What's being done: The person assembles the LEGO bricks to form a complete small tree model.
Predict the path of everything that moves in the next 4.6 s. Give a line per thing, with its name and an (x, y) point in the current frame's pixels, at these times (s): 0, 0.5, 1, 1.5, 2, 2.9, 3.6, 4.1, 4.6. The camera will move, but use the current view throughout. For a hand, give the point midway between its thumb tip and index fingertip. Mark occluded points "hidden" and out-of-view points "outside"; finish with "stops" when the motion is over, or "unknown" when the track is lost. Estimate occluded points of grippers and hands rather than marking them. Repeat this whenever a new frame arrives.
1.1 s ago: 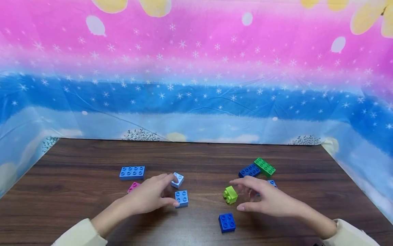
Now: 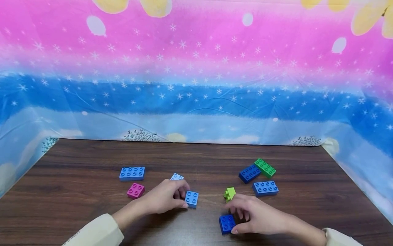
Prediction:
dark blue square brick: (227, 223) (227, 223) (220, 210) (205, 196) (199, 194) (194, 195) stops
right hand: (222, 214) (221, 218) (215, 205) (202, 193) (196, 190) stops

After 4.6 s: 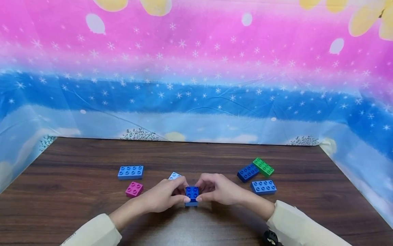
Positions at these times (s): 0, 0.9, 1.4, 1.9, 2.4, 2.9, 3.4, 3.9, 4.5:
left hand: (186, 192) (186, 192) (186, 192) (179, 182) (173, 176) (173, 174) (173, 176) stops

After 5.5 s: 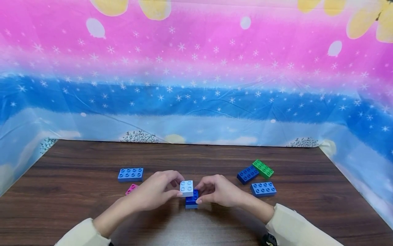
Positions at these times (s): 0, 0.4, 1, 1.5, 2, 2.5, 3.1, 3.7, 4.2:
left hand: (181, 185) (186, 186) (186, 188) (186, 188) (187, 189) stops

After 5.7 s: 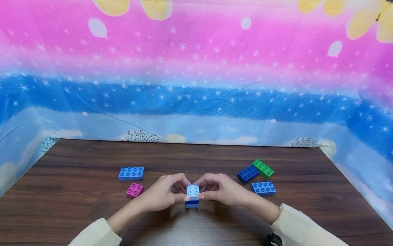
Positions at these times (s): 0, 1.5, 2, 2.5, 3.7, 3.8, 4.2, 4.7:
light blue long brick: (263, 188) (263, 188) (263, 189) (263, 189) (263, 188) (263, 187) (259, 181) (248, 178)
right hand: (193, 187) (249, 183) (250, 185) (250, 185) (250, 185) (250, 183) (247, 180) (235, 177)

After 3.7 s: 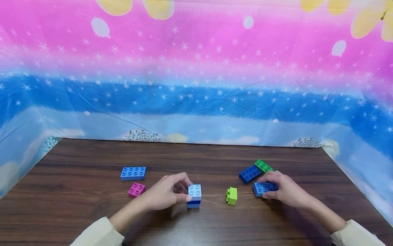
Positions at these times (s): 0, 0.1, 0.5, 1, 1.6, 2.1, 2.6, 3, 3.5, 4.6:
light blue long brick: (265, 189) (265, 187) (262, 182) (250, 178) (232, 183) (216, 186) (209, 186) (208, 186) (208, 187) hidden
right hand: (252, 185) (252, 184) (248, 180) (237, 177) (218, 181) (204, 184) (198, 184) stops

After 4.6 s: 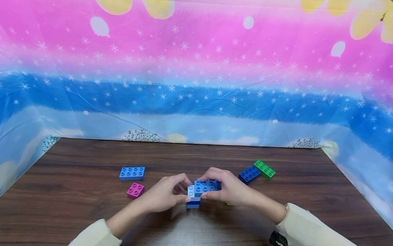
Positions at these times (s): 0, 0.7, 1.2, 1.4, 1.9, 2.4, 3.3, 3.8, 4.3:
left hand: (188, 191) (187, 187) (177, 177) (171, 171) (152, 162) (138, 165) (134, 168) stops

